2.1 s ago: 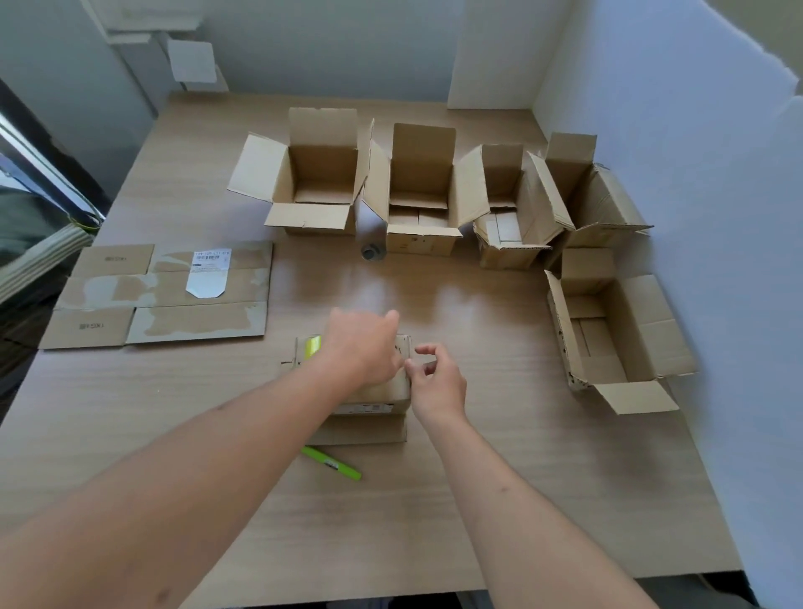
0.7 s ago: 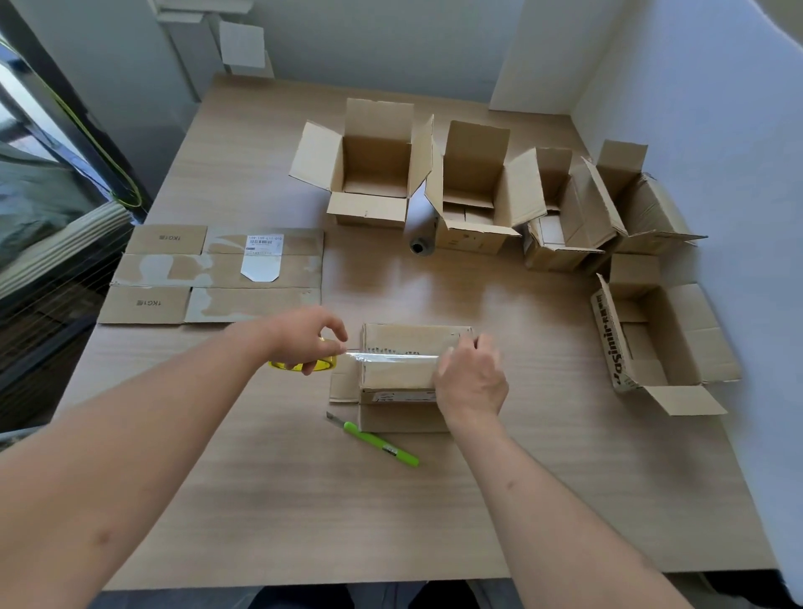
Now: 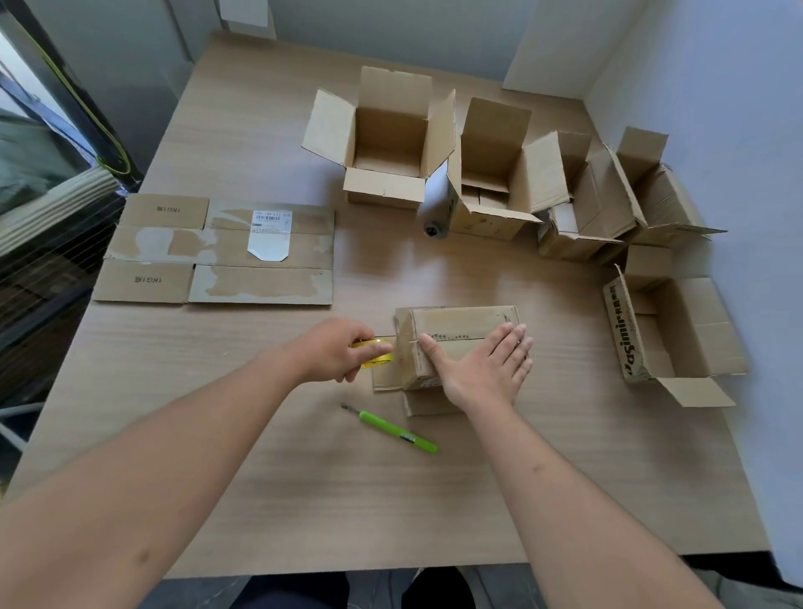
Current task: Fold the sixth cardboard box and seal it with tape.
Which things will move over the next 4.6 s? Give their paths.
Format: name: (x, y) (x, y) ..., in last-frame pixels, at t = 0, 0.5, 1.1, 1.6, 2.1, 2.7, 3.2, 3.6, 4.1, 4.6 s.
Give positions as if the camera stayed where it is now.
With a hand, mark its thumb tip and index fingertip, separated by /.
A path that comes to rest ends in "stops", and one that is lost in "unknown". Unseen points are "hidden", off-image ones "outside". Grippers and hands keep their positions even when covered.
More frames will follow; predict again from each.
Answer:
small cardboard box with taped seam: (452, 345) (460, 348) (462, 348) (463, 348) (463, 348) (463, 348) (463, 348) (463, 348) (463, 348) (474, 339)
clear tape roll with yellow core: (371, 352) (365, 358) (363, 356) (362, 364) (361, 370) (365, 374) (376, 367) (391, 346) (349, 356) (368, 339)
green utility knife: (394, 429) (394, 429) (394, 429) (380, 423) (429, 433) (415, 369) (405, 377) (399, 396) (380, 421) (396, 435)
left hand: (386, 346)/(358, 363) (386, 350)/(363, 359) (380, 347)/(375, 349) (379, 352)/(376, 355) (375, 356)/(375, 360) (378, 351)/(378, 355) (388, 353)/(389, 360) (410, 344)/(410, 344) (359, 348)/(363, 351) (380, 329)/(383, 334)
right hand: (426, 332)/(517, 327) (429, 334)/(505, 318) (414, 335)/(454, 310) (391, 430)/(402, 422) (441, 452)/(451, 459) (418, 389)/(425, 391) (418, 412)/(421, 380) (423, 440)/(416, 405) (388, 433)/(400, 416) (418, 356)/(436, 327)

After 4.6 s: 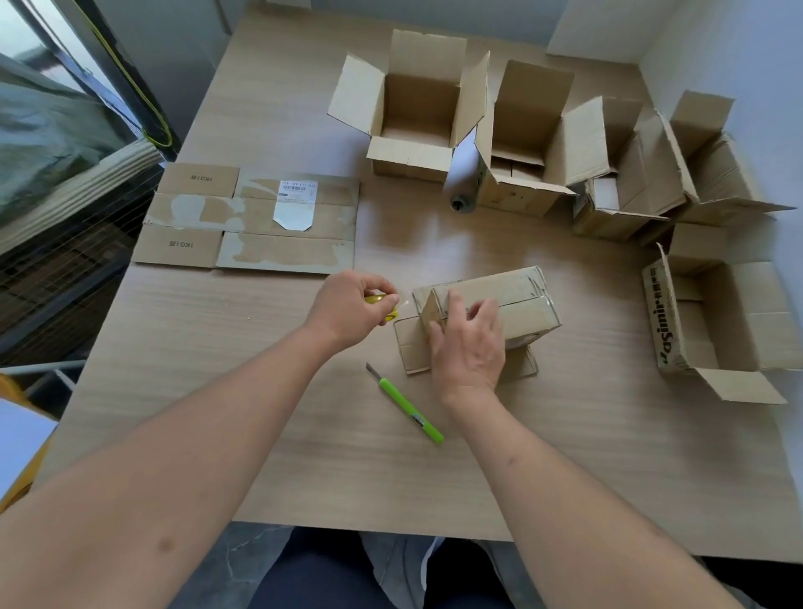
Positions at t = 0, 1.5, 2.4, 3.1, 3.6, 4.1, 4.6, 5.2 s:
small cardboard box with taped seam: (492, 314) (511, 311) (511, 311) (506, 307) stops
clear tape roll with yellow core: (381, 308) (440, 345) (445, 318) (446, 319) (448, 313) (444, 316) (449, 325) (463, 349)
left hand: (394, 299)/(397, 303) (463, 340)/(465, 338) (473, 321)/(484, 292) (471, 322)/(481, 295) (471, 317)/(480, 298) (468, 321)/(478, 300) (470, 326)/(479, 302) (471, 350)/(493, 312)
right hand: (433, 329)/(453, 301) (475, 339)/(476, 339) (535, 354)/(536, 359) (530, 355)/(530, 359) (527, 355)/(528, 356) (518, 349)/(524, 343) (549, 340)/(553, 344) (488, 353)/(520, 348)

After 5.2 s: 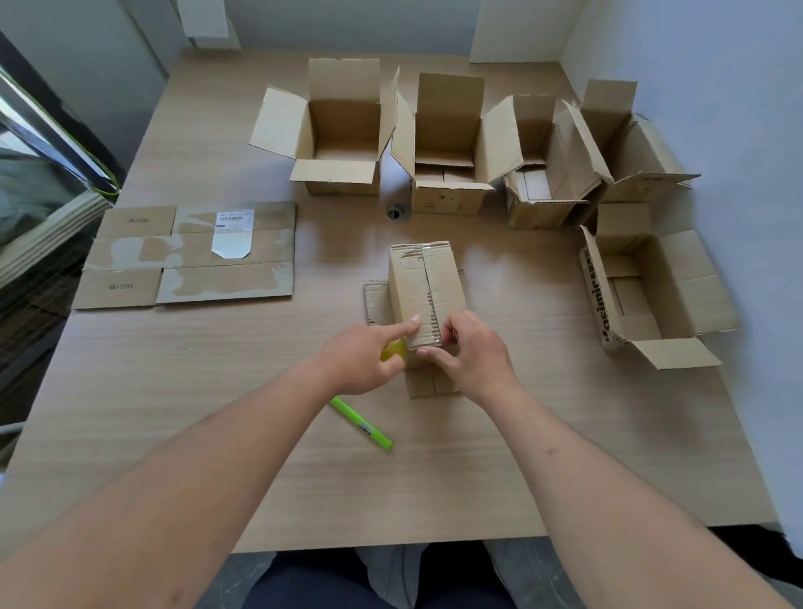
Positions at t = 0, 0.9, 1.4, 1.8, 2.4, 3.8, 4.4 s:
clear tape roll with yellow core: (393, 352) (359, 331) (350, 338) (344, 338) (349, 331) (346, 340) (362, 334)
green utility knife: (359, 422) (359, 422) (359, 422) (359, 422) (359, 422) (395, 364) (382, 385)
left hand: (401, 352)/(419, 312) (376, 328)/(374, 297) (354, 331)/(353, 326) (358, 326)/(352, 327) (359, 322)/(353, 323) (361, 325)/(354, 329) (379, 328)/(375, 330)
right hand: (419, 352)/(448, 344) (399, 332)/(443, 332) (401, 330)/(442, 327) (403, 328)/(443, 325) (366, 406)/(378, 394) (395, 401)/(407, 376) (407, 427)/(400, 390)

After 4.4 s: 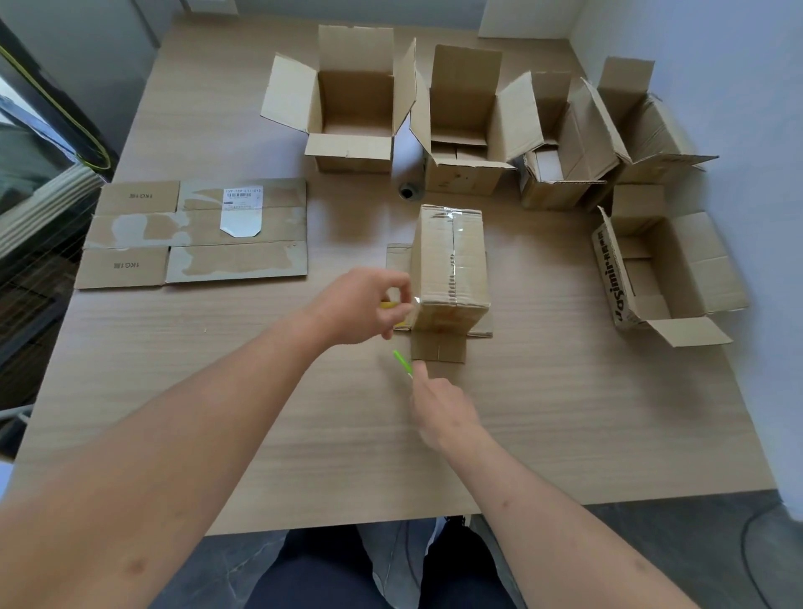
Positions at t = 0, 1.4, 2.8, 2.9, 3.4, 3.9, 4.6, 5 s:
small cardboard box with taped seam: (449, 272) (457, 261) (483, 257) (475, 258) (466, 253) (473, 252) stops
clear tape roll with yellow core: (393, 313) (363, 290) (405, 289) (407, 294) (415, 302) (421, 313) (432, 332) (425, 304)
green utility knife: (404, 364) (400, 386) stops
left hand: (410, 306)/(406, 308) (381, 281)/(375, 285) (418, 277)/(414, 281) (419, 282)/(416, 286) (430, 292)/(424, 296) (444, 297)/(438, 298) (459, 305)/(453, 305) (444, 294)/(438, 295)
right hand: (430, 405)/(422, 369) (420, 283)/(453, 262) (465, 311)/(469, 273) (470, 315)/(467, 259) (466, 298)/(438, 270) (447, 300)/(445, 297) (472, 307)/(462, 305) (452, 302)/(452, 302)

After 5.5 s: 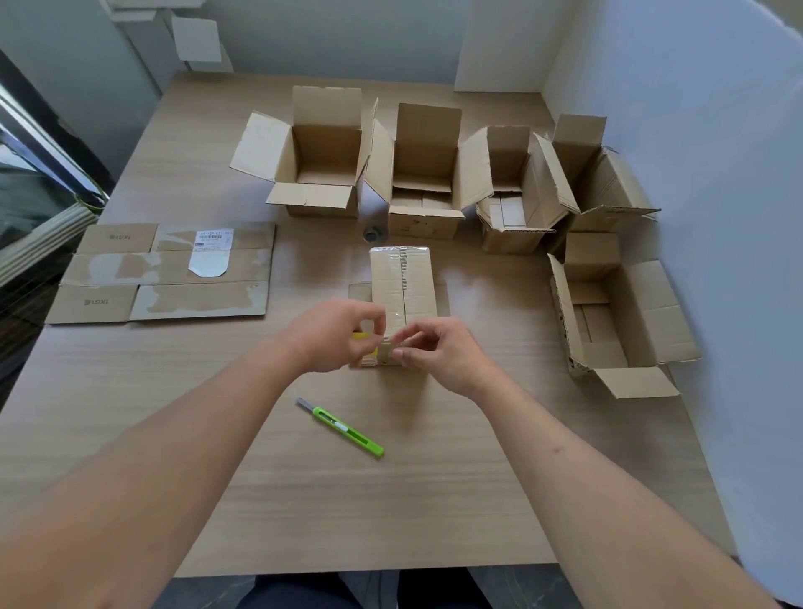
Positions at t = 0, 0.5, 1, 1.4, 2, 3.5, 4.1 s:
clear tape roll with yellow core: (364, 345) (365, 352) (354, 343) (363, 344) (363, 337) (360, 344) (337, 339)
left hand: (382, 338)/(377, 340) (377, 349)/(394, 325) (377, 338)/(382, 298) (388, 339)/(394, 299) (386, 337)/(394, 302) (363, 345)/(390, 303) (346, 335)/(347, 325)
right hand: (393, 356)/(393, 343) (414, 350)/(424, 350) (443, 334)/(452, 336) (455, 336)/(450, 322) (443, 341)/(456, 325) (382, 348)/(409, 340) (372, 339)/(405, 338)

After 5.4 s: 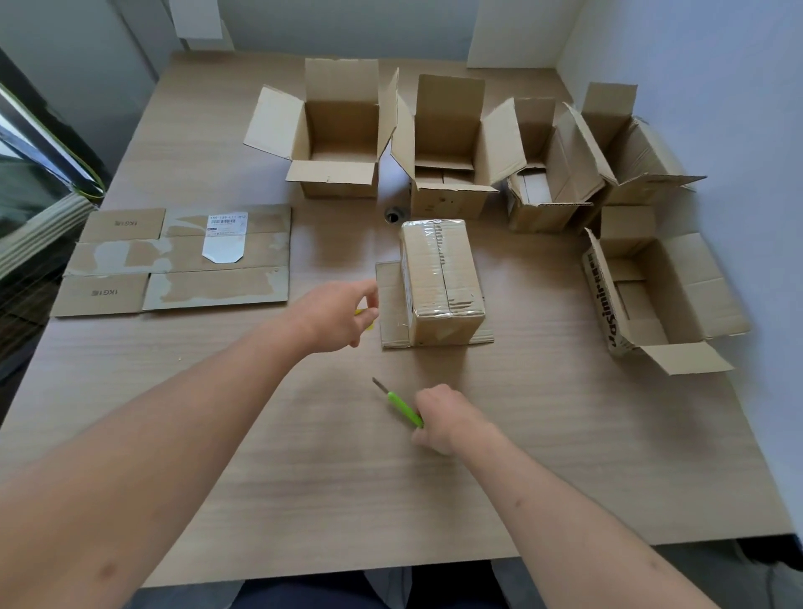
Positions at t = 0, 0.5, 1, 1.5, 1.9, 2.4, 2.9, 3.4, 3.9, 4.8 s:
small cardboard box with taped seam: (440, 281) (440, 281) (440, 281) (440, 281) (440, 281) (434, 275) (436, 267) (437, 247) stops
clear tape roll with yellow core: (364, 318) (368, 318) (374, 318) (400, 325) (348, 309) (345, 320) (345, 316) (346, 322) (325, 320) (327, 285)
green utility knife: (404, 408) (434, 360) (400, 354) (406, 361) (385, 392) (398, 401) stops
left hand: (377, 307)/(374, 311) (387, 302)/(377, 309) (391, 312)/(382, 317) (416, 324)/(415, 325) (367, 303)/(361, 308) (361, 311)/(355, 316) (363, 307)/(357, 313) (371, 300)/(364, 305) (355, 296)/(350, 299) (357, 294)/(347, 287)
right hand: (417, 429)/(423, 419) (426, 378)/(423, 390) (392, 364)/(394, 386) (400, 366)/(406, 378) (412, 411)/(403, 392) (397, 321)/(407, 317) (406, 298)/(414, 298) (387, 292)/(375, 290) (368, 298)/(363, 297) (369, 292)/(370, 278)

